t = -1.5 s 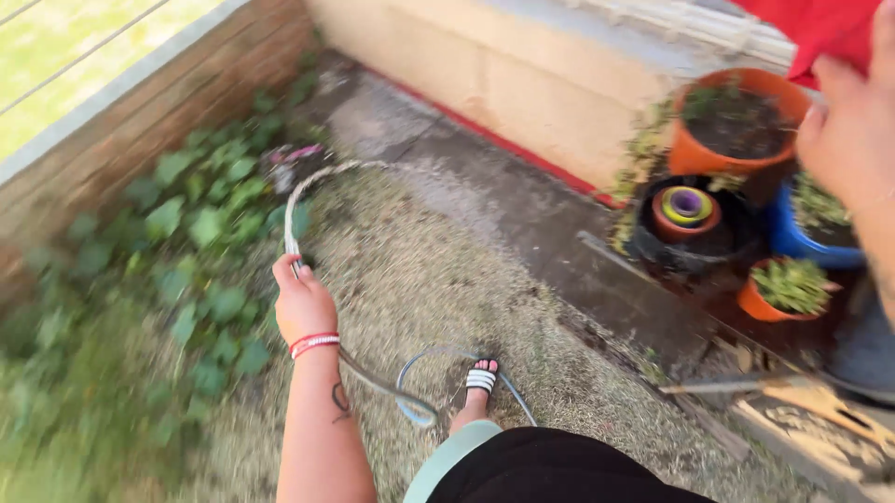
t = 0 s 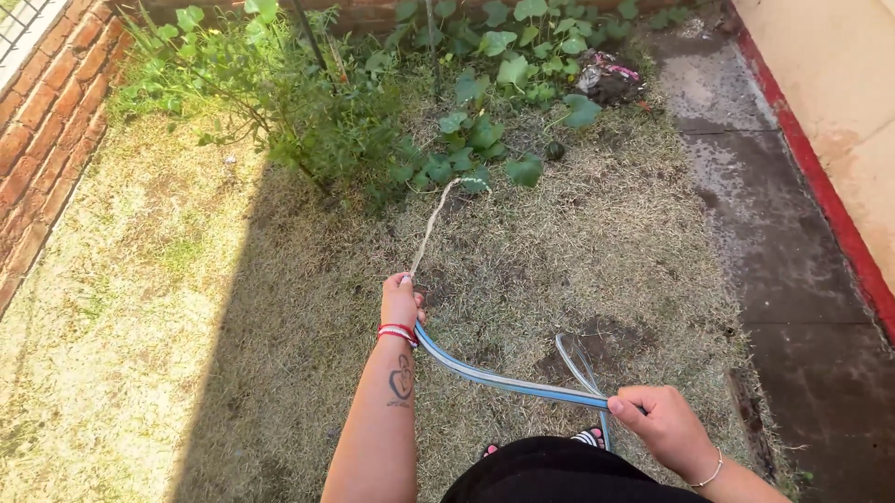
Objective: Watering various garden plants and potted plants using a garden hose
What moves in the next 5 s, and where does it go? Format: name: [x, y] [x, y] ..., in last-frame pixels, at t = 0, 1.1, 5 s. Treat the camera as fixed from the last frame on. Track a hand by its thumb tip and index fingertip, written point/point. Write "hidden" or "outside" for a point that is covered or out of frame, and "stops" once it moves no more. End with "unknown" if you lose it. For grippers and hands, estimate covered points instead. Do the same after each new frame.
blue and grey striped garden hose: [501, 381] [462, 387] [484, 376]
left hand: [403, 281]/[410, 276] [314, 312]/[321, 301] [353, 296]/[360, 288]
right hand: [608, 401]/[647, 424] [574, 370]/[610, 384] unknown

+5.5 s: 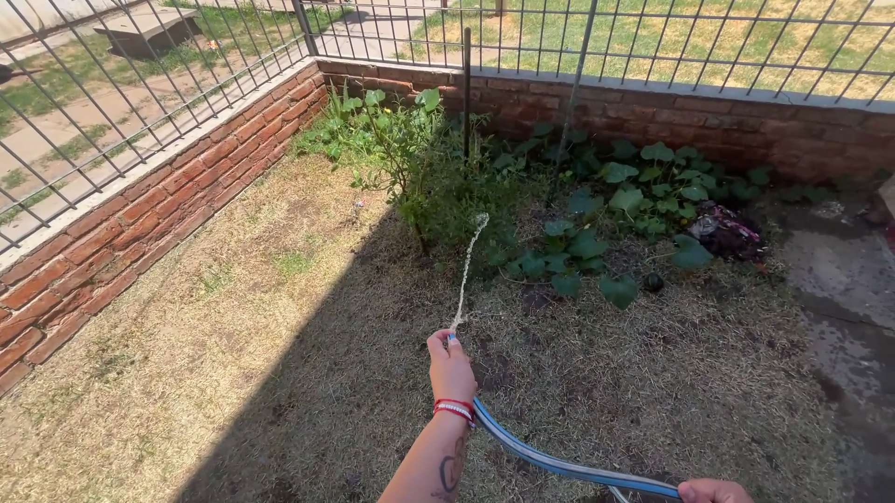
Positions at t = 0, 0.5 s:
blue and grey striped garden hose: [559, 467] [526, 461]
left hand: [449, 342]/[454, 334] [429, 361]/[422, 349]

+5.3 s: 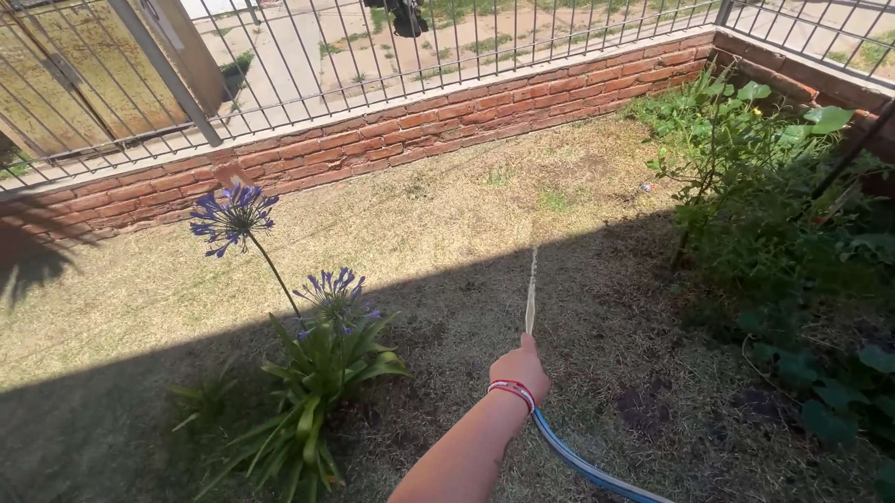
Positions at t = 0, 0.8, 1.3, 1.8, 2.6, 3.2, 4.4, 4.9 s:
blue and grey striped garden hose: [587, 469] [612, 484] [632, 501] outside [624, 495] [637, 501] outside outside
left hand: [533, 376]/[524, 342] [548, 361]/[547, 338] [555, 358]/[559, 336] [571, 355]/[576, 332] [588, 329]/[593, 307] [614, 335]/[621, 314] [734, 419]/[768, 402] [756, 476]/[785, 473]

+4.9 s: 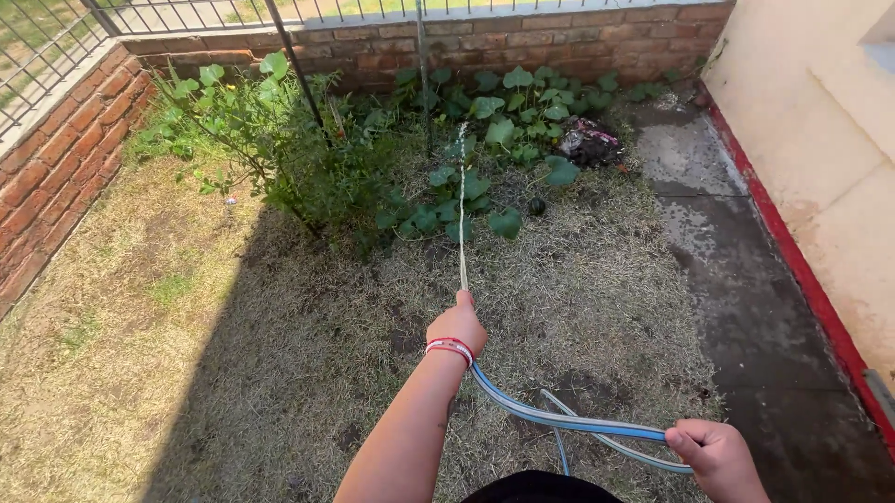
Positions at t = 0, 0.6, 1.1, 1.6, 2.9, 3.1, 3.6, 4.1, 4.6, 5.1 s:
blue and grey striped garden hose: [557, 421] [544, 420] [529, 417] [527, 419] [517, 469] outside outside outside outside outside
left hand: [466, 329]/[470, 308] [449, 336]/[452, 322] [434, 337]/[432, 325] [416, 335]/[410, 320] [388, 489]/[367, 481] outside outside outside outside outside
right hand: [665, 430]/[698, 459] [648, 422]/[680, 451] [629, 412]/[661, 440] [623, 407]/[656, 430] [574, 392]/[605, 380] [526, 415]/[558, 397] [472, 497]/[501, 466] outside outside outside

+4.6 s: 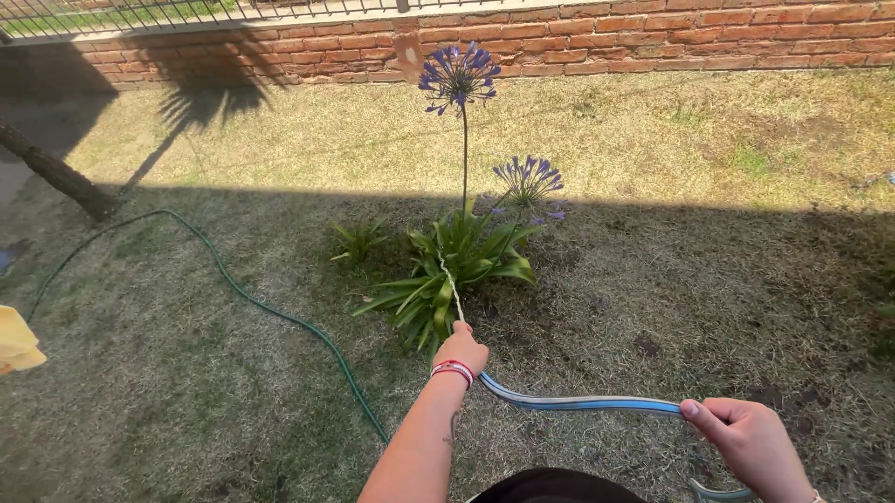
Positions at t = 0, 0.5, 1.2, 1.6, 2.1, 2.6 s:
blue and grey striped garden hose: [571, 402] [581, 366] [655, 406] [721, 474] outside outside
left hand: [473, 350]/[469, 335] [474, 339]/[464, 327] [557, 371]/[537, 357] [596, 435]/[577, 412] outside [657, 487]/[632, 473]
right hand: [684, 403]/[725, 441] [671, 337]/[708, 359] [734, 364]/[770, 381] [810, 429]/[855, 447] outside outside

